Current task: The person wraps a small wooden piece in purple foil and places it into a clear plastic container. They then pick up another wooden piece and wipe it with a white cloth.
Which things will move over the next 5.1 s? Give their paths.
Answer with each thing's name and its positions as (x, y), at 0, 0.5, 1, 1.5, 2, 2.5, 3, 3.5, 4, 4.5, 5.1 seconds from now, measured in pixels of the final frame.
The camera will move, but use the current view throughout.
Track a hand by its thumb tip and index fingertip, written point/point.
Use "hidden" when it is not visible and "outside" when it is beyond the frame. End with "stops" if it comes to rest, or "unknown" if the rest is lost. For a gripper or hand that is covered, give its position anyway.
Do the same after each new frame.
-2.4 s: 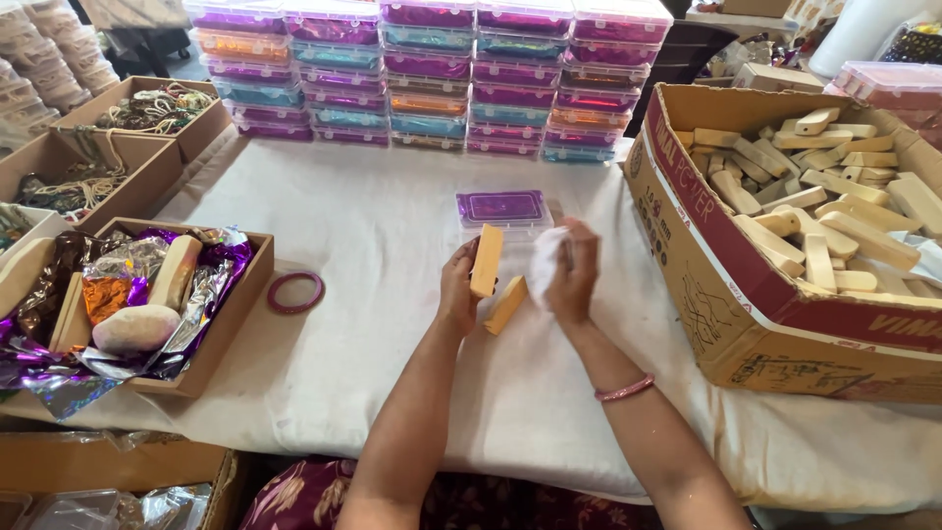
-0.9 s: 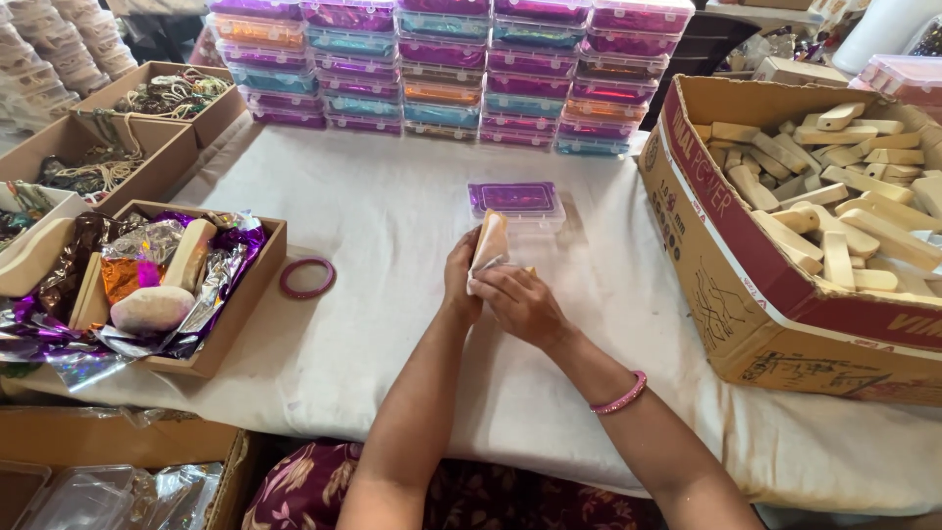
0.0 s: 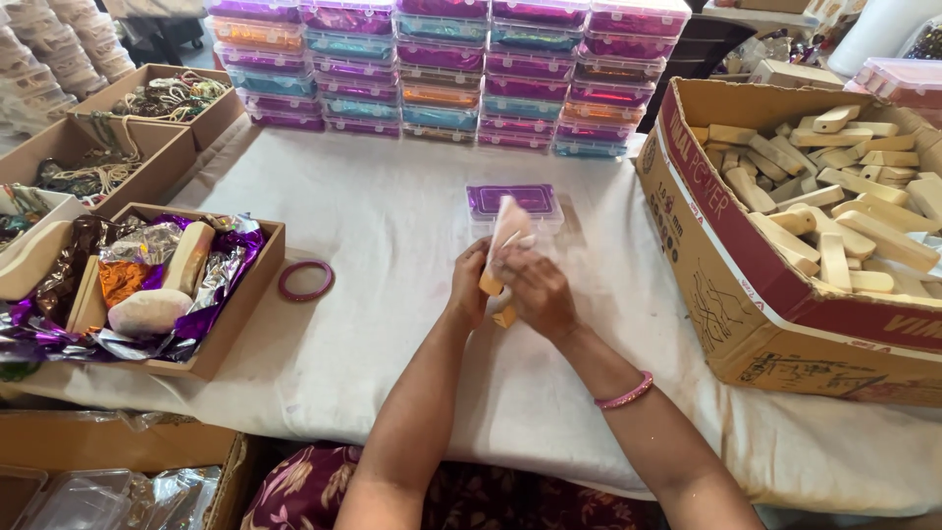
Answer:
small wooden block: (496, 268) (508, 275) (498, 269) (496, 270) (508, 238) (500, 237) (494, 261) (500, 261) (498, 266) (495, 265) (504, 252)
white cloth: (509, 231) (521, 235) (523, 221) (515, 234) (501, 246) (490, 253) (510, 236) (528, 229) (524, 231) (513, 237) (547, 244)
left hand: (489, 248)/(506, 235) (505, 254)/(520, 244) (490, 248)/(507, 234) (487, 244)/(507, 234) (483, 242)/(505, 234) (475, 244)/(498, 237) (488, 247)/(505, 232) (493, 249)/(510, 237) (495, 246)/(512, 236) (494, 244)/(512, 236) (508, 248)/(504, 238)
right hand: (510, 277)/(496, 263) (526, 261)/(514, 240) (518, 266)/(504, 249) (512, 277)/(497, 266) (497, 291)/(486, 275) (492, 298)/(480, 289) (511, 283)/(498, 269) (523, 272)/(512, 255) (516, 279)/(506, 260) (514, 281)/(501, 267) (572, 237)/(564, 222)

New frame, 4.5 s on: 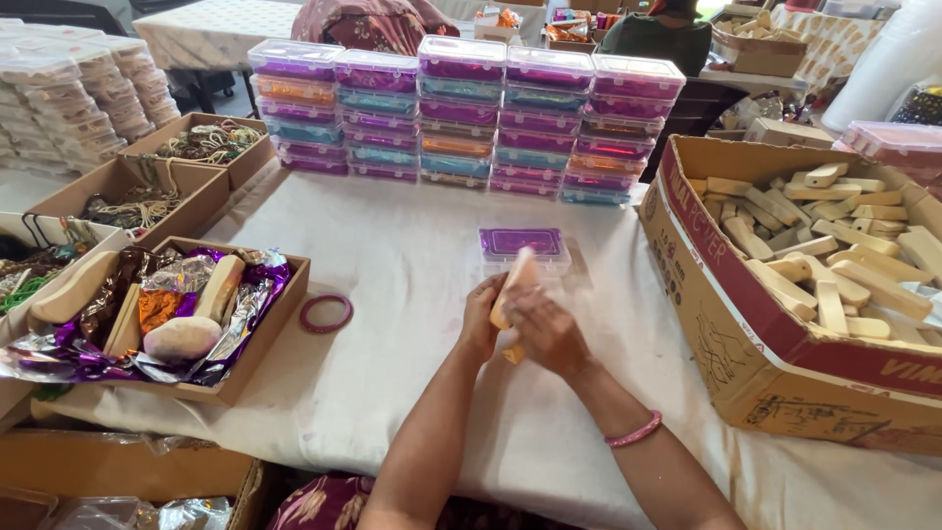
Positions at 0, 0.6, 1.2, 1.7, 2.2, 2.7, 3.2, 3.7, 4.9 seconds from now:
small wooden block: (503, 303) (511, 291) (499, 275) (489, 271) (512, 305) (509, 301) (507, 298) (515, 291) (500, 289)
small wooden block: (514, 352) (514, 352) (514, 352) (514, 352) (514, 352) (514, 352) (514, 352) (524, 295) hidden
white cloth: (521, 277) (553, 284) (512, 268) (500, 275) (552, 275) (506, 304) (548, 299) (541, 302) (521, 298)
left hand: (502, 283)/(519, 276) (516, 287)/(512, 278) (485, 263)/(513, 265) (460, 262)/(499, 254) (514, 312)/(510, 288) (513, 283)/(530, 275) (508, 296)/(495, 285) (519, 286)/(512, 269) (487, 281)/(504, 274)
right hand: (521, 319)/(509, 305) (577, 278)/(569, 264) (505, 323)/(498, 298) (486, 345)/(482, 303) (554, 282)/(554, 263) (509, 319)/(509, 279) (559, 286)/(560, 291) (532, 296)/(537, 280) (520, 303)/(523, 285)

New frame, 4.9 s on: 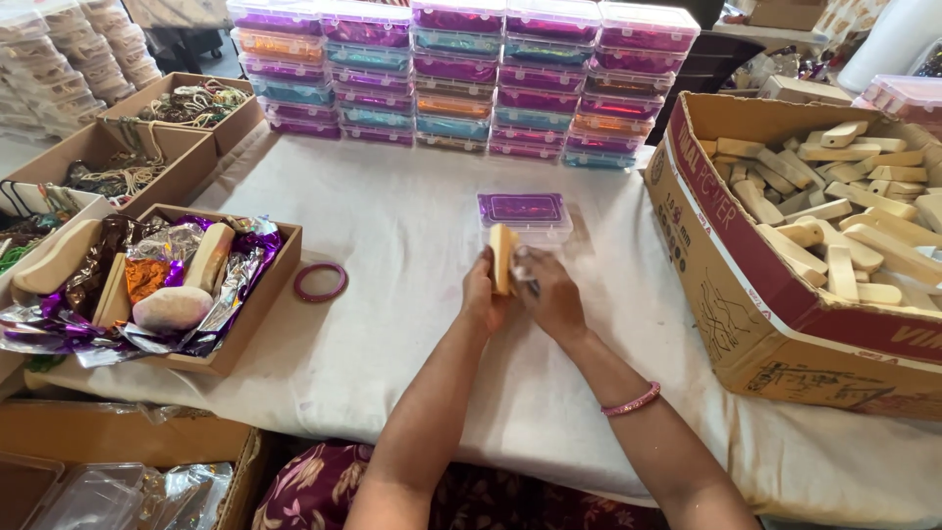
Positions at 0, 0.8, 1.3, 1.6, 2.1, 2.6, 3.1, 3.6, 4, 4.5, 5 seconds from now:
small wooden block: (500, 259) (488, 247) (487, 249) (503, 276) (503, 299) (474, 262) (483, 286) hidden hidden hidden hidden
small wooden block: hidden (508, 246) (505, 240) (518, 285) (529, 283) (539, 281) (533, 303) (491, 252) (495, 258) (491, 275) (490, 261)
white cloth: (523, 268) (503, 283) (492, 276) (523, 267) (511, 254) (485, 300) (544, 271) (481, 277) (493, 256) (502, 247) (526, 315)
left hand: (487, 251)/(505, 243) (468, 241)/(499, 235) (475, 239)/(511, 238) (485, 244)/(514, 247) (495, 244)/(521, 248) (452, 235)/(463, 227) (544, 292)/(539, 280) (460, 244)/(484, 232) (465, 237)/(498, 233) (469, 235)/(510, 238) (479, 243)/(484, 224)
right hand: (521, 273)/(525, 254) (514, 295)/(508, 286) (497, 303)/(497, 262) (526, 280)/(520, 262) (506, 284)/(502, 257) (503, 304)/(489, 296) (561, 266)/(554, 252) (489, 304)/(481, 281) (504, 287)/(492, 262) (507, 280)/(498, 255) (519, 274)/(515, 268)

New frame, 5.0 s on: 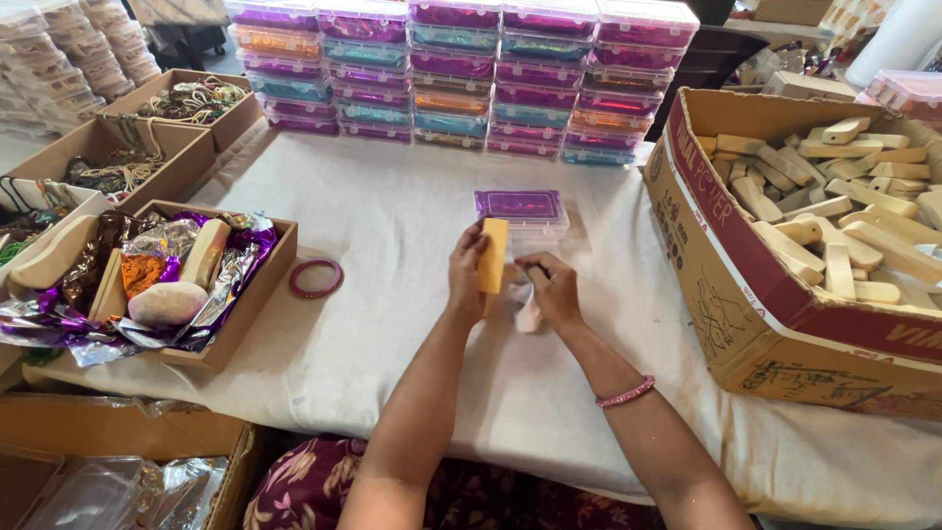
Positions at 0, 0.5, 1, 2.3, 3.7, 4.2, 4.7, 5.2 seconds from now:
small wooden block: hidden hidden (499, 306) (483, 240) (534, 299) (532, 289) (529, 280) (499, 258)
small wooden block: (493, 255) (513, 270) (524, 268) (501, 237) (541, 300) (530, 286) (519, 271) (508, 257)
white cloth: (528, 309) (545, 296) (540, 319) (599, 298) (601, 278) (525, 237) (544, 302) (542, 313)
left hand: (481, 237)/(486, 218) (506, 276)/(494, 253) (517, 290)/(507, 260) (494, 242)/(494, 234) (538, 268)/(556, 263) (482, 251)/(509, 245) (535, 291)/(538, 250) (517, 268)/(488, 233)
right hand: (522, 267)/(518, 261) (543, 263)/(541, 254) (519, 274)/(529, 255) (512, 277)/(513, 272) (540, 262)/(541, 228) (480, 312)/(477, 260) (549, 248)/(555, 233) (525, 270)/(525, 241)

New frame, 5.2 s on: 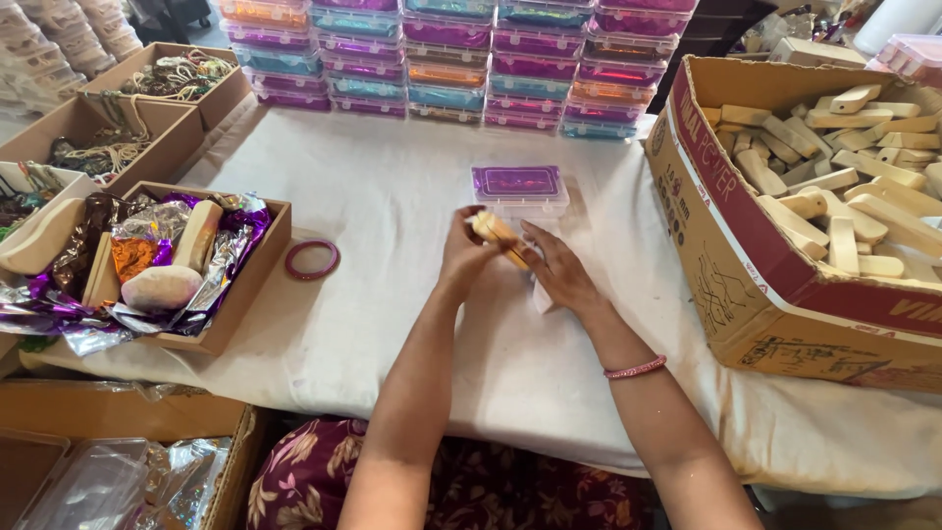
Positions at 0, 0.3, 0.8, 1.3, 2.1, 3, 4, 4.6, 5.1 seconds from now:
small wooden block: (497, 240) (473, 224) (538, 271) (499, 216) (532, 244) (537, 242) (525, 271) (517, 277) (515, 267)
small wooden block: (506, 238) (483, 221) (543, 272) (512, 213) (540, 239) (543, 242) (532, 273) (524, 266) (517, 261)
white cloth: (542, 296) (525, 250) (573, 227) (499, 237) (529, 222) (539, 224) (548, 217) (524, 232) (534, 249)
left hand: (516, 250)/(486, 214) (470, 211)/(447, 206) (538, 241)/(556, 237) (488, 230)/(502, 209) (542, 253)/(534, 229) (544, 255)/(541, 225) (527, 246)/(543, 241) (520, 243)/(534, 249) (523, 284)/(504, 243)
right hand: (524, 252)/(524, 222) (522, 261)/(522, 251) (571, 225)/(589, 196) (491, 275)/(483, 253) (552, 226)/(548, 217) (564, 219)/(544, 203) (561, 228)/(556, 203) (536, 227)/(532, 221) (528, 247)/(532, 242)

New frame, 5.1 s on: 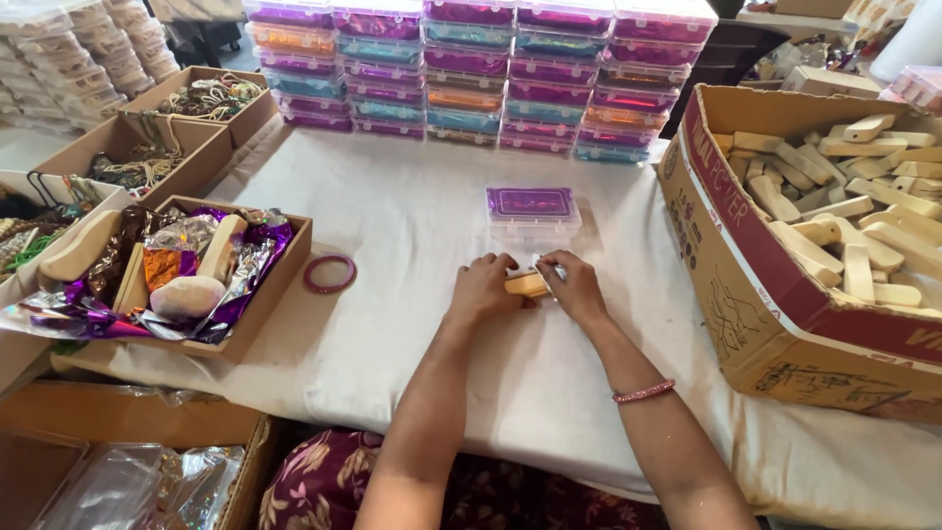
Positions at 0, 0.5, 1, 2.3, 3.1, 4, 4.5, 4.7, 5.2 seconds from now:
small wooden block: (525, 286) (501, 221) hidden (537, 298) (556, 269) (513, 243) (491, 229) (507, 283) (522, 254)
white cloth: (545, 268) (509, 237) (543, 254) hidden (592, 228) (545, 239) (516, 245) (541, 235) (536, 266)
left hand: (533, 303)/(516, 262) (484, 226)/(504, 222) (540, 265)/(551, 253) (545, 272)/(556, 256) (552, 270)/(549, 243) (505, 243)/(528, 241) (480, 238)/(506, 236) (500, 246)/(518, 239) (529, 259)/(522, 236)
right hand: (540, 266)/(543, 261) (486, 300)/(487, 265) (561, 250)/(556, 242) (551, 252)/(546, 235) (579, 240)/(601, 209) (493, 304)/(500, 244) (481, 316)/(483, 268) (511, 279)/(503, 255) (541, 257)/(535, 241)

